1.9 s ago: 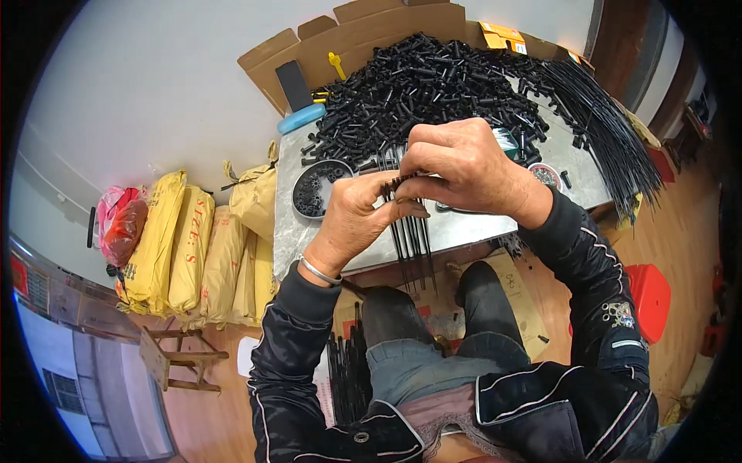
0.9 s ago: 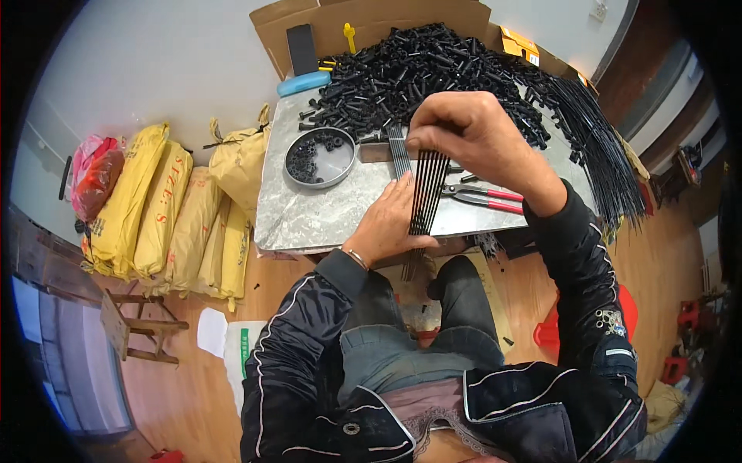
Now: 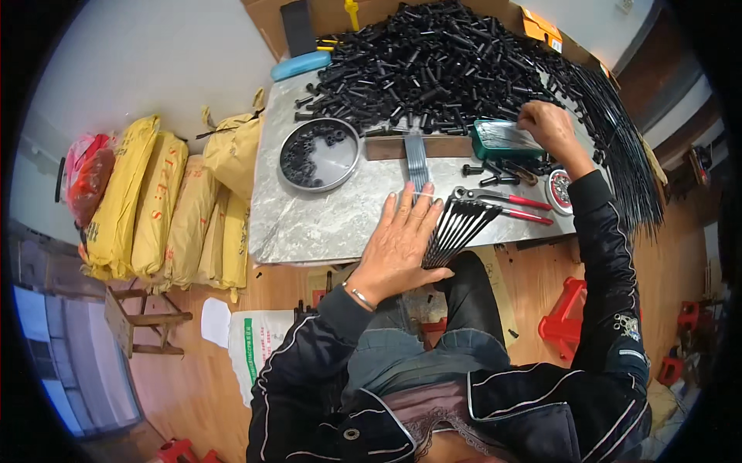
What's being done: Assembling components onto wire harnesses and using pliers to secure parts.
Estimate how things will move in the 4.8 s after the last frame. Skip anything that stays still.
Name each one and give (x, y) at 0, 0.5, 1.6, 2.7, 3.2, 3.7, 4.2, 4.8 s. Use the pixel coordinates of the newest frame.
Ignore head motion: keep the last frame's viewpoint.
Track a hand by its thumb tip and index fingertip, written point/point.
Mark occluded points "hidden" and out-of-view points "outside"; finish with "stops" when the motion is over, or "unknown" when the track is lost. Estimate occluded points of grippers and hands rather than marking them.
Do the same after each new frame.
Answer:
thin metal wire: (475, 203) (461, 248) (460, 274) (465, 262) (468, 263) hidden hidden (475, 258)
right hand: (522, 122)/(524, 120) (460, 114)/(463, 111) (430, 134)/(427, 131) (429, 134)/(427, 130) (426, 133)/(427, 131) (428, 134)/(425, 129) (426, 128)/(421, 124) (437, 132)/(434, 128)

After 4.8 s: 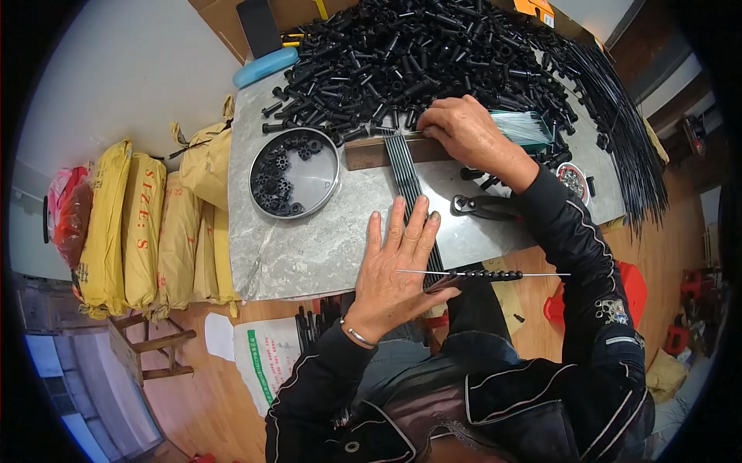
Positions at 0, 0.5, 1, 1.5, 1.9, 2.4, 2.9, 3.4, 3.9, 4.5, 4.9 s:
bundle of black umbrella ribs: (434, 255) (433, 256) (433, 262) (432, 263) (433, 264) (435, 265) (435, 264) (435, 264) (404, 232) (420, 347) (455, 372)
thin metal wire: (482, 274) (464, 279) (454, 288) (468, 289) (476, 291) (486, 294) (489, 288) (482, 287) (485, 324) (486, 361) (481, 364)
thin metal wire: (403, 137) (401, 139) (398, 141) (395, 143) (399, 142) (395, 142) (396, 142) (393, 142) (444, 243) (492, 361) (489, 362)
right hand: (431, 130)/(427, 124) (469, 89)/(467, 83) (519, 114)/(521, 111) (419, 131)/(412, 129) (423, 130)/(416, 129) (412, 129)/(409, 126) (411, 131)/(405, 126) (415, 130)/(414, 128) (409, 195)/(385, 180) (458, 369)/(454, 364) (455, 384)/(440, 363)

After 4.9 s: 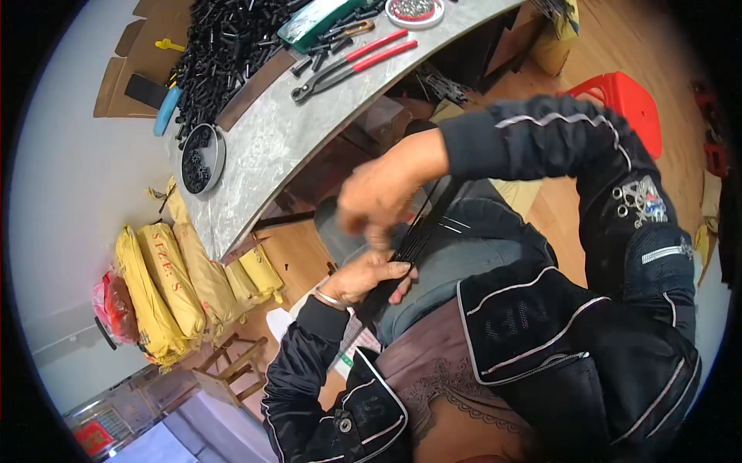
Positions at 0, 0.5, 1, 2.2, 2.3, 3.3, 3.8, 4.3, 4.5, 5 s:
bundle of black umbrella ribs: (413, 243) (275, 101) (363, 185) (391, 210) (390, 210) (391, 200) (392, 198) (401, 189) (404, 198) (391, 205)
thin metal wire: (441, 225) (388, 196) (345, 173) (349, 164) (348, 164) (366, 166) (372, 169) (381, 150) (380, 156) (368, 153)
thin metal wire: (450, 220) (392, 188) (345, 164) hidden hidden (366, 156) (373, 158) (381, 136) (381, 141) (366, 146)
black plastic umbrella hub tube: hidden hidden hidden hidden hidden hidden hidden (250, 53) (257, 51) (288, 147)
left hand: (408, 263)/(413, 273) (295, 119)/(313, 120) (366, 205)/(378, 196) (355, 166)/(363, 151) (352, 166)/(361, 150) (257, 43)/(241, 40) (213, 64)/(215, 63) (259, 53)/(246, 50) (266, 54)/(252, 53) (307, 139)/(311, 133)
right hand: (381, 250)/(364, 234) (385, 210)/(373, 191) (425, 258)/(425, 241) (379, 147)/(387, 145) (378, 148)/(385, 146) (365, 194)/(357, 197) (372, 192)/(363, 199) (381, 171)/(369, 183) (382, 173)/(371, 182) (369, 180)/(357, 182)

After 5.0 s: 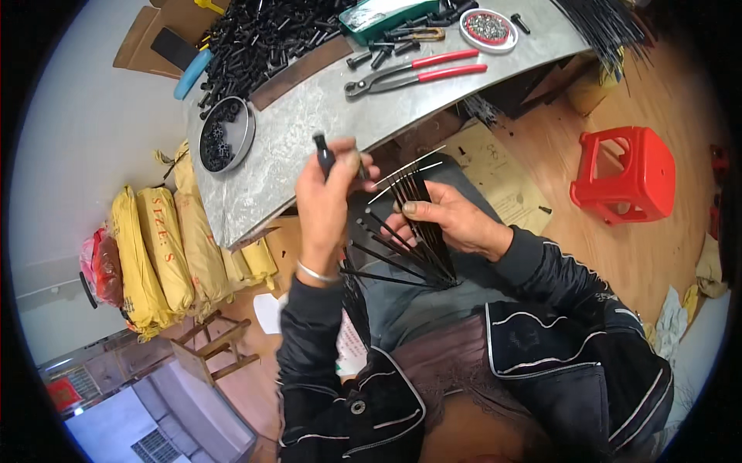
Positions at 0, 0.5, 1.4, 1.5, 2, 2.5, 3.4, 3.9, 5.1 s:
bundle of black umbrella ribs: (424, 235) (433, 252) (432, 249) (431, 249) (431, 247) (431, 246) (426, 248) (420, 250) (423, 258)
thin metal wire: (409, 177) (408, 188) (407, 184) (406, 184) (406, 183) (408, 183) (403, 186) (405, 189) (402, 197)
black plastic umbrella hub tube: (325, 155) (344, 191) (341, 175) (337, 177) (337, 181) (342, 179) (337, 186) (352, 217) (347, 220)
left hand: (349, 151)/(351, 144) (363, 187)/(362, 177) (366, 170)/(360, 166) (360, 170)/(356, 165) (366, 175)/(361, 168) (368, 173)/(361, 168) (372, 176)/(364, 172) (377, 206)/(371, 189) (380, 214)/(374, 196)
right hand: (407, 206)/(392, 204) (405, 219)/(398, 227) (408, 215)/(401, 221) (408, 215)/(402, 221) (408, 213)/(397, 218) (409, 212)/(398, 216) (402, 216)/(392, 213) (402, 221)/(391, 213) (397, 239)/(397, 231)

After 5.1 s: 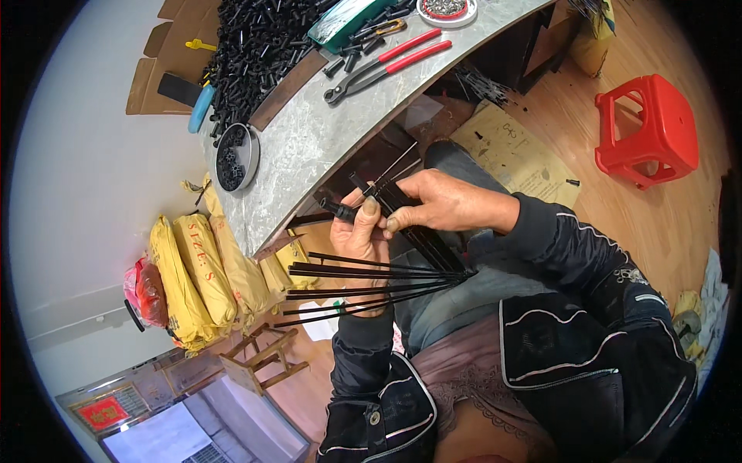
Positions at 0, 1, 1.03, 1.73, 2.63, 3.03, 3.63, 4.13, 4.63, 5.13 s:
thin metal wire: (391, 168) (388, 180) (387, 178) (383, 181) (387, 176) (378, 182) (376, 183) (383, 187) (384, 184) (382, 161)
black plastic umbrella hub tube: (341, 211) (336, 224) (326, 226) (340, 168) (347, 164) (344, 174) (342, 178) (348, 180) (341, 181) (349, 153)
left hand: (369, 201)/(365, 185) (355, 211)/(357, 196) (338, 207)/(349, 193) (337, 163)/(352, 146) (358, 163)/(362, 155) (338, 163)/(359, 157) (375, 203)/(364, 186) (379, 212)/(374, 187) (371, 211)/(362, 175) (377, 193)/(347, 174)
right hand: (393, 224)/(396, 216) (384, 227)/(369, 199) (384, 224)/(369, 195) (380, 208)/(382, 201) (380, 202)/(384, 201) (379, 202)/(381, 197) (385, 210)/(388, 204) (394, 224)/(401, 225) (380, 214)/(368, 212) (375, 197)/(363, 182)

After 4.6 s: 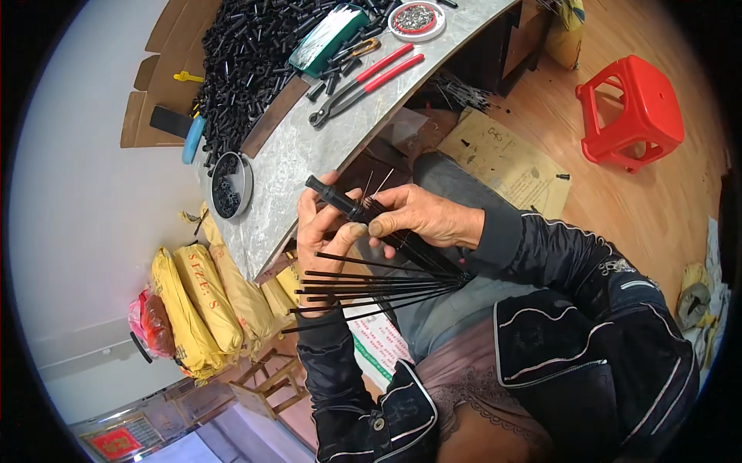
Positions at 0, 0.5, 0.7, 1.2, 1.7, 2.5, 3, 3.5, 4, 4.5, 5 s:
bundle of black umbrella ribs: (422, 252) (407, 239) (384, 245) (395, 238) (395, 241) (397, 246) (399, 243) (403, 239) (399, 241) stops
thin metal wire: (373, 197) (370, 175) (361, 184) (367, 185) (363, 196) (363, 199) (368, 195) (378, 190) (366, 198) stops
black plastic umbrella hub tube: (333, 197) (339, 169) (326, 184) (331, 181) (327, 190) (329, 194) (332, 192) (340, 186) (335, 184) (326, 187) (324, 188)
left hand: (364, 223)/(352, 189) (367, 205)/(337, 190) (352, 200)/(338, 189) (357, 203)/(344, 192) (350, 210)/(338, 193) (353, 213)/(341, 202) (355, 207)/(353, 194) (356, 209)/(348, 193) (340, 205)/(361, 186) (330, 207)/(356, 195) (330, 209)/(354, 199)
right hand: (372, 224)/(360, 225) (366, 209)/(354, 196) (362, 215)/(352, 190) (372, 211)/(385, 212) (366, 226)/(396, 216) (367, 226)/(385, 226) (369, 223)/(394, 221) (381, 223)/(396, 213) (368, 226)/(365, 205) (375, 199)/(373, 176) (383, 194)/(384, 200)

